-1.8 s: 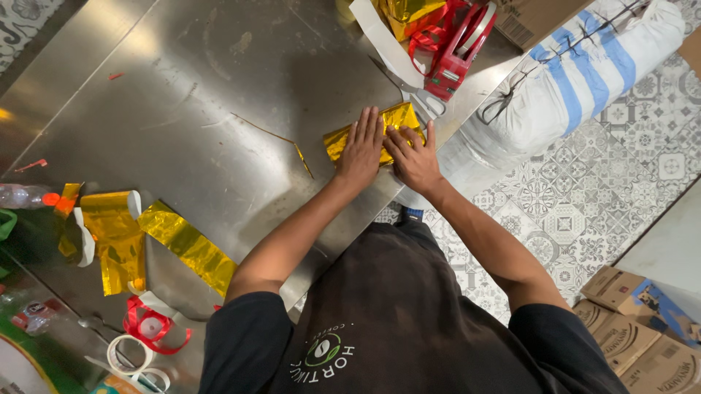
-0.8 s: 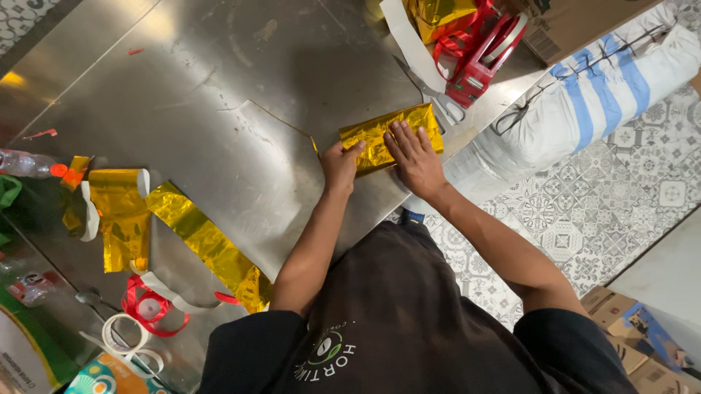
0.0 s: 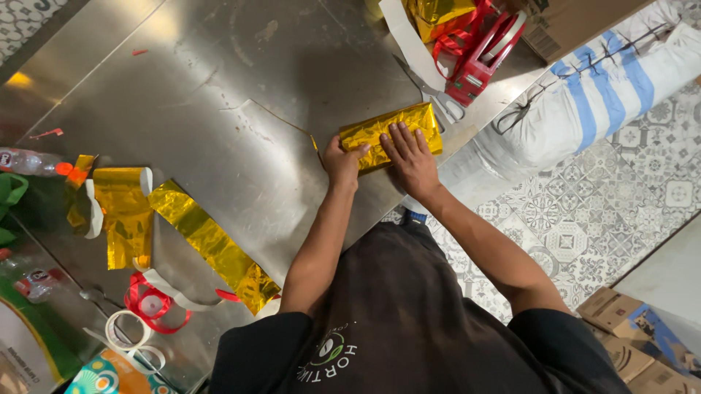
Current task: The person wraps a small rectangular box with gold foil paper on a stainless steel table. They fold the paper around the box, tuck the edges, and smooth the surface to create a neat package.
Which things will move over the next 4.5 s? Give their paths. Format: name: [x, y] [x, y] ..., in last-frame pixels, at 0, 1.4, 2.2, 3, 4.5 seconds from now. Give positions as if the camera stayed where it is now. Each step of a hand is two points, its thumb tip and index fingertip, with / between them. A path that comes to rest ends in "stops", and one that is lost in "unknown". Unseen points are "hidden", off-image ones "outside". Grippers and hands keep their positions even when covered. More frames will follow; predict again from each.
box wrapped in gold foil: [390, 138] [385, 134] [386, 138] [395, 164] [418, 141]
left hand: [369, 146]/[356, 131] [388, 164]/[387, 121] [387, 168]/[396, 133] [385, 191]/[402, 160] [410, 166]/[432, 141]
right hand: [395, 162]/[384, 134] [386, 163]/[387, 128] [391, 165]/[397, 133] [464, 91]/[462, 92] [462, 93]/[460, 92]

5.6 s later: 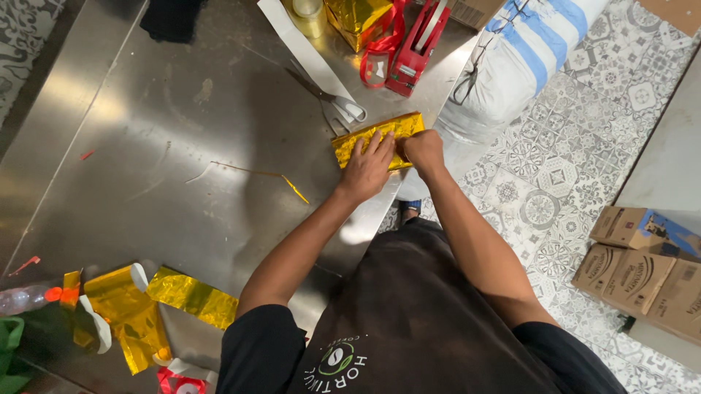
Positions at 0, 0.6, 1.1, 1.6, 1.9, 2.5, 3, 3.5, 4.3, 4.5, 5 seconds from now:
box wrapped in gold foil: [379, 144] [378, 144] [377, 143] [377, 143] [377, 141] [380, 136] [382, 139] [385, 134] [385, 127] [384, 129] [380, 131]
left hand: [386, 171]/[391, 142] [387, 172]/[395, 149] [384, 172]/[397, 137] [385, 171]/[398, 140] [385, 166]/[399, 139] [391, 153]/[393, 123] [382, 142]/[357, 132] [376, 130]/[356, 127] [387, 146]/[356, 126] [388, 158]/[354, 128] [379, 167]/[372, 137]
right hand: [400, 140]/[408, 149] [405, 145]/[402, 150] [402, 151]/[421, 144] [404, 153]/[420, 146] [404, 158]/[423, 158] [411, 157]/[430, 151] [399, 134]/[411, 123] [385, 122]/[398, 121] [394, 120]/[402, 109] [389, 132]/[397, 110] [384, 138]/[399, 109]

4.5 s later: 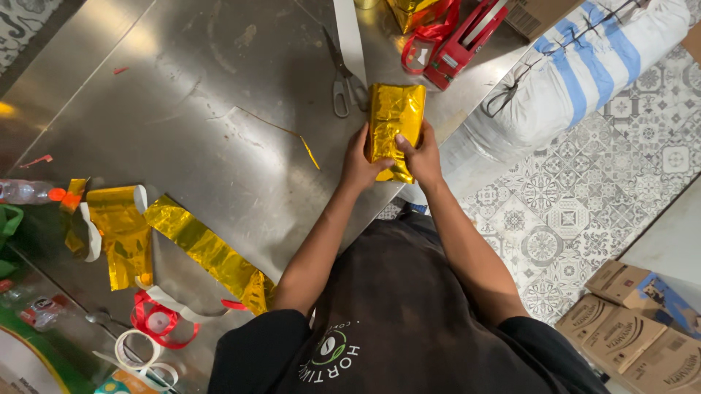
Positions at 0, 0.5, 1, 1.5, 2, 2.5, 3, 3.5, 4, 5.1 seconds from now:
box wrapped in gold foil: [395, 130] [390, 131] [392, 127] [391, 122] [393, 124] [396, 131] [383, 140] [359, 149] [349, 163] [361, 153]
left hand: [391, 161]/[366, 122] [379, 166]/[381, 136] [369, 154]/[384, 135] [363, 156]/[377, 133] [380, 168]/[380, 134] [379, 161]/[383, 138] [368, 161]/[379, 135] [384, 155]/[353, 130] [375, 177]/[339, 149] [343, 157]/[327, 153]
right hand: [399, 135]/[413, 116] [393, 140]/[415, 115] [388, 166]/[391, 134] [384, 162]/[391, 138] [386, 169]/[396, 138] [393, 150]/[407, 133] [408, 130]/[406, 116] [398, 155]/[389, 149] [404, 174]/[394, 163] [383, 144]/[382, 140]

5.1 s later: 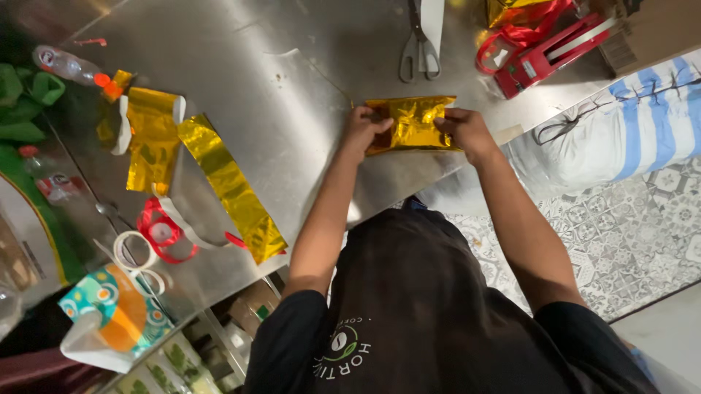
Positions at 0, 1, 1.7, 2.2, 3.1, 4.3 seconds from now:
left hand: [391, 120]/[375, 111] [399, 111]/[391, 105] [398, 116]/[391, 108] [398, 115]/[391, 111] [386, 114]/[385, 117] [420, 133]/[384, 96]
right hand: [437, 122]/[435, 118] [454, 116]/[451, 112] [450, 116]/[455, 122] [448, 121]/[445, 119] [450, 123]/[447, 124] [438, 135]/[437, 127]

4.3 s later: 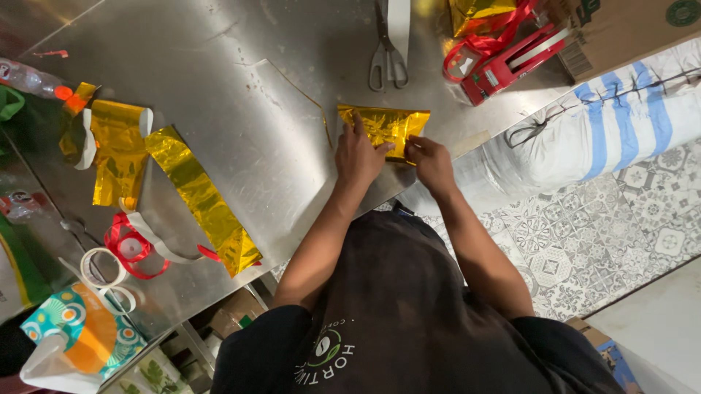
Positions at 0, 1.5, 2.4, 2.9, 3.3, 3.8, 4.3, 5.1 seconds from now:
box wrapped in gold foil: [383, 132] [374, 138] stops
right hand: [410, 147]/[409, 138] [414, 154]/[407, 145] [404, 131]/[405, 130] [405, 131]/[404, 130] [399, 181]/[404, 164] [393, 178]/[395, 179] [391, 178]/[394, 179] [394, 185]/[393, 180]

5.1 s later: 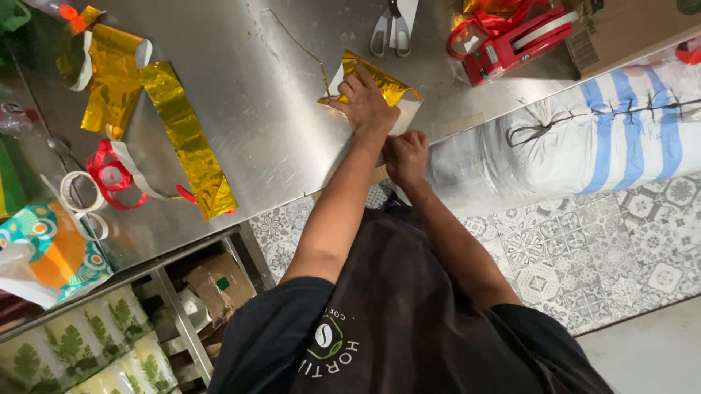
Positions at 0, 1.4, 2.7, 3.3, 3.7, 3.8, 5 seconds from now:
box wrapped in gold foil: [370, 93] [368, 100] [369, 100] [369, 104] [363, 102] [361, 100] [349, 91]
left hand: [393, 113]/[353, 66] [346, 123]/[394, 95] [343, 121]/[393, 99] [346, 117]/[395, 107] [359, 105]/[396, 99] [354, 97]/[386, 84] [376, 107]/[362, 68]
right hand: [386, 146]/[386, 140] [405, 107]/[400, 100] [405, 112]/[402, 105] [393, 79]/[379, 57] [392, 81]/[385, 70] [393, 85]/[389, 74] [392, 95]/[391, 93]

